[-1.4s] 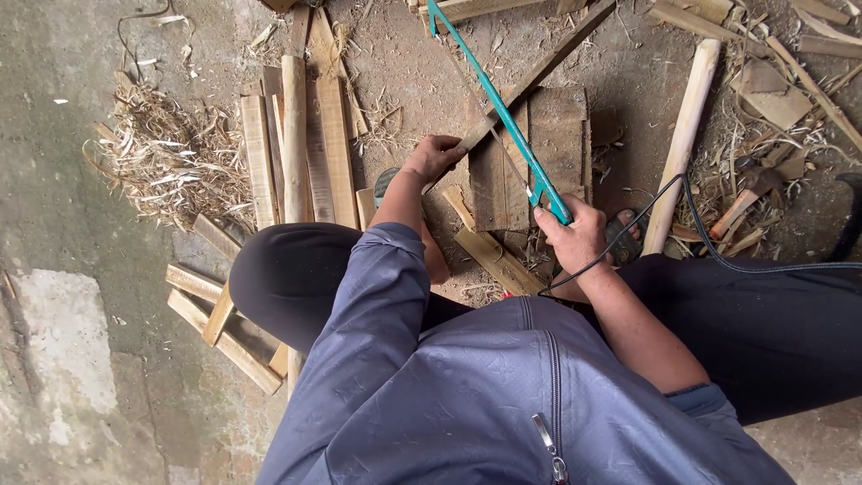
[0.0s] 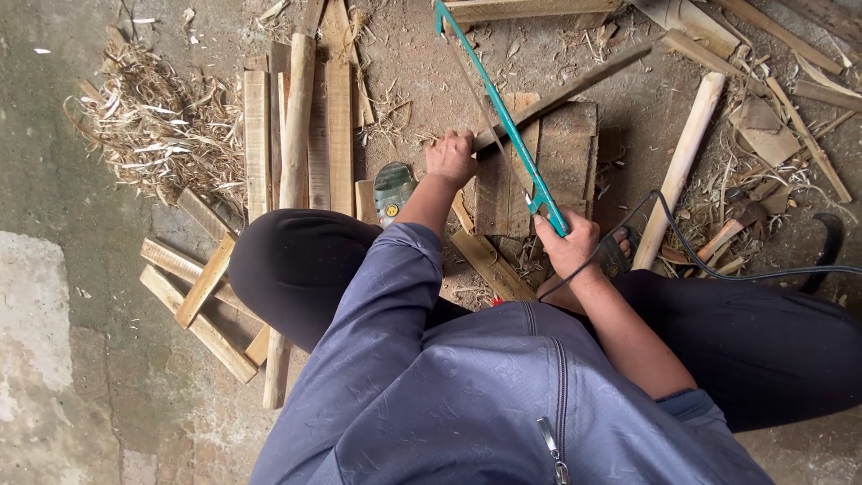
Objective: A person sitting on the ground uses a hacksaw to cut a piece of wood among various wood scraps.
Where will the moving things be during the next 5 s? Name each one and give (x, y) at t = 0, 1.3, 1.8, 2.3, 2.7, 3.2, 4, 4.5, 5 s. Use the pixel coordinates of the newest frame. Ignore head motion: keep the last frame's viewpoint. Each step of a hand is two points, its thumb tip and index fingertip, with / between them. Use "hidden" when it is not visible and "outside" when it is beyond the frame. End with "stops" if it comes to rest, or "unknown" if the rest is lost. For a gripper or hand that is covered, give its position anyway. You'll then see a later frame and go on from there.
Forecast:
teal hacksaw: (501, 116) (497, 119) (494, 113) (496, 120) (505, 120) (517, 149) (495, 125) (505, 145) (508, 157)
long dark wooden slat: (541, 106) (540, 109) (544, 110) (542, 110) (544, 123) stops
right hand: (538, 218)/(549, 227) (529, 225)/(536, 235) (519, 210)/(526, 221) (521, 211)/(527, 223) (529, 213)/(534, 225) (551, 268)/(559, 271) (525, 217)/(530, 235) (532, 255)/(541, 261) (539, 270)/(553, 276)

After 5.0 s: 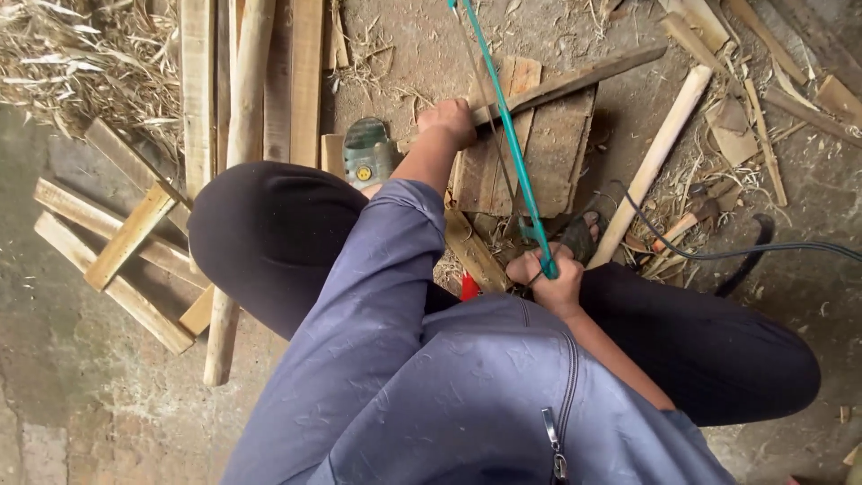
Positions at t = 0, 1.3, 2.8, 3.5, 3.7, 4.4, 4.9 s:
teal hacksaw: (508, 129) (503, 77) (530, 118) (536, 120) (522, 107) (528, 128) (524, 122)
long dark wooden slat: (539, 94) (550, 89) (540, 73) (525, 79) (525, 80) (540, 85) (536, 81)
right hand: (527, 252)/(539, 259) (514, 178)/(523, 190) (547, 243)/(554, 249) (557, 241)/(564, 246) (540, 216)/(547, 220) (550, 254)/(558, 255) (545, 250)/(557, 254)

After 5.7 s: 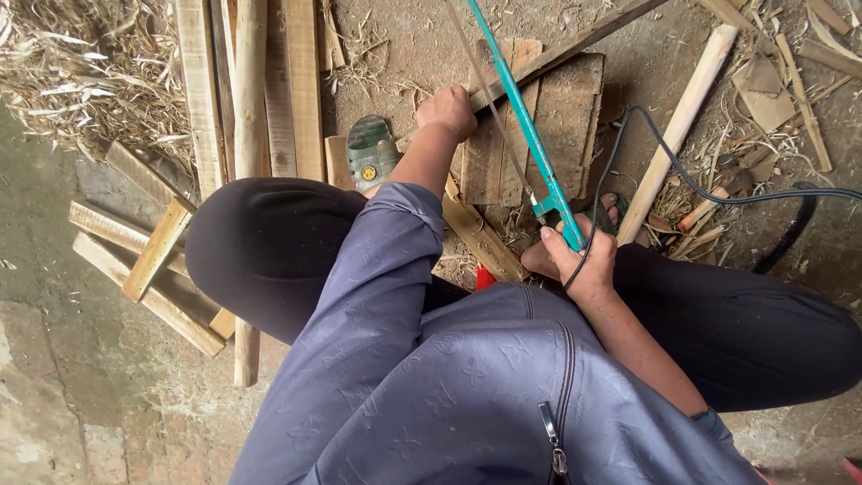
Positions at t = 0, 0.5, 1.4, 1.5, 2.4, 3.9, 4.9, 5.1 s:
teal hacksaw: (519, 108) (508, 95) (479, 45) (498, 74) (489, 45) (505, 126) (523, 89) (515, 102)
long dark wooden slat: (536, 67) (539, 65) (540, 61) (540, 62) (539, 58) (539, 60) (548, 44) (544, 39)
left hand: (463, 109)/(456, 102) (461, 113)/(456, 106) (461, 114)/(452, 103) (462, 114)/(454, 103) (458, 110)/(450, 96) (459, 113)/(450, 101) (456, 110)/(455, 111) (450, 119)/(450, 120)
right hand: (547, 232)/(559, 236) (543, 226)/(557, 233) (507, 162)/(518, 175) (517, 193)/(531, 207) (507, 153)/(516, 166) (545, 244)/(556, 249) (549, 215)/(562, 225) (547, 216)/(557, 228)

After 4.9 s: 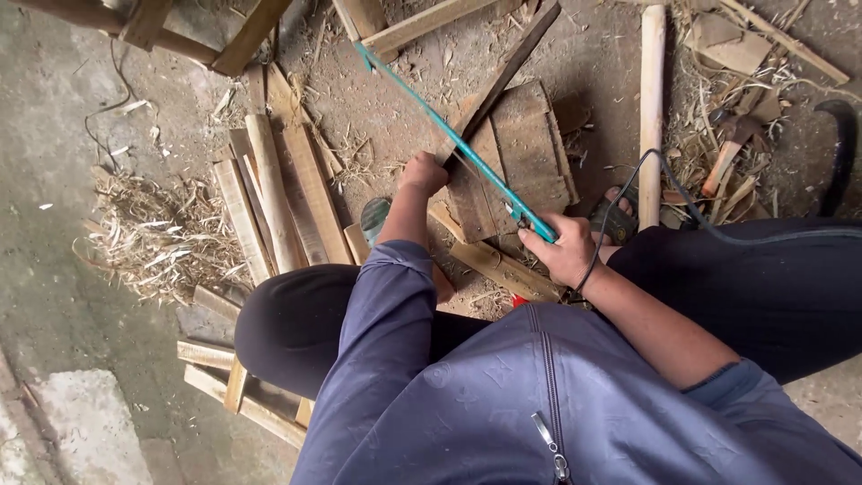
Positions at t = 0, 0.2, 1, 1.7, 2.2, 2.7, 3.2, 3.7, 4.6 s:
teal hacksaw: (458, 143) (456, 154) (458, 152) (434, 129) (429, 137) (419, 132) (422, 132) (412, 122) (428, 129)
long dark wooden slat: (490, 97) (490, 94) (489, 101) (491, 102) (492, 107) (487, 110) stops
right hand: (521, 234)/(537, 239) (520, 235)/(534, 242) (523, 236)/(537, 243) (487, 210)/(504, 220) (486, 214)/(502, 220) (484, 209)/(494, 210) (486, 217)/(498, 218) (473, 203)/(483, 210) (485, 204)/(495, 210)

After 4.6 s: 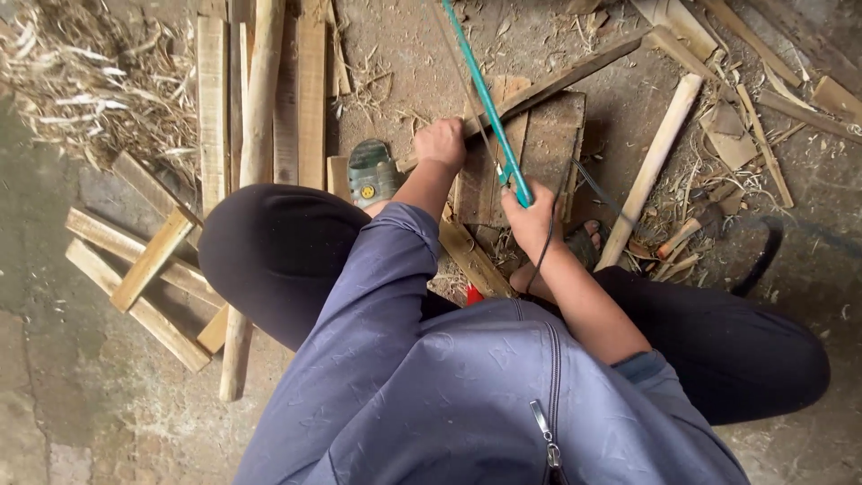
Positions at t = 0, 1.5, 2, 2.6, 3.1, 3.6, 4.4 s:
teal hacksaw: (482, 89) (518, 155) (495, 95) (501, 121) (488, 106) (474, 94) (498, 97)
long dark wooden slat: (525, 98) (539, 108) (538, 117) (525, 97) (520, 86) (524, 84) (534, 94)
left hand: (451, 133)/(454, 136) (469, 152)/(458, 136) (468, 156)/(457, 139) (459, 138)/(452, 131) stops
right hand: (507, 189)/(513, 198) (555, 272)/(562, 278) (514, 208)/(524, 213) (531, 235)/(544, 241) (521, 222)/(534, 231) (509, 212)/(519, 215) (523, 210)/(533, 217)

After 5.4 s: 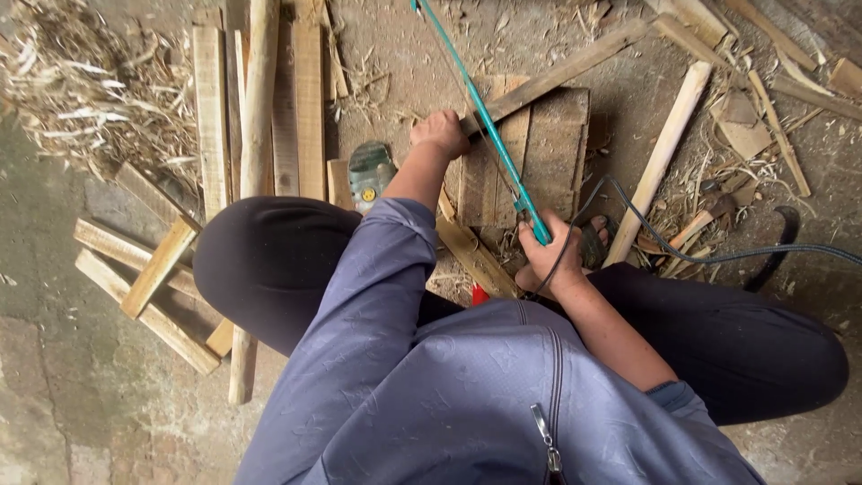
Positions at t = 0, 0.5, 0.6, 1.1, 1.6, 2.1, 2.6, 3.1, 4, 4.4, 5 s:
teal hacksaw: (482, 110) (478, 90) (488, 90) (463, 92) (474, 99) (482, 114) (492, 136) (485, 63) (511, 108) (501, 119) (493, 120)
long dark wooden slat: (528, 92) (534, 113) (536, 119) (526, 94) (528, 90) (528, 86) (535, 79) (538, 78) (526, 92) stops
left hand: (460, 135)/(448, 122) (469, 140)/(453, 124) (470, 146)/(455, 132) (456, 141)/(445, 126) (460, 139)/(448, 124) (455, 136)/(445, 125) (459, 136)/(452, 128) (459, 138)/(446, 126) (443, 157)/(444, 130) (456, 156)/(448, 132) (458, 144)/(448, 129)
right hand: (524, 224)/(533, 232) (506, 203)/(517, 204) (516, 198)/(523, 205) (499, 188)/(510, 195) (507, 195)/(519, 203) (523, 225)/(536, 232) (534, 248)/(541, 251) (510, 178)/(523, 187) (527, 208)/(538, 218) (520, 214)/(531, 222) (513, 216)/(522, 222)

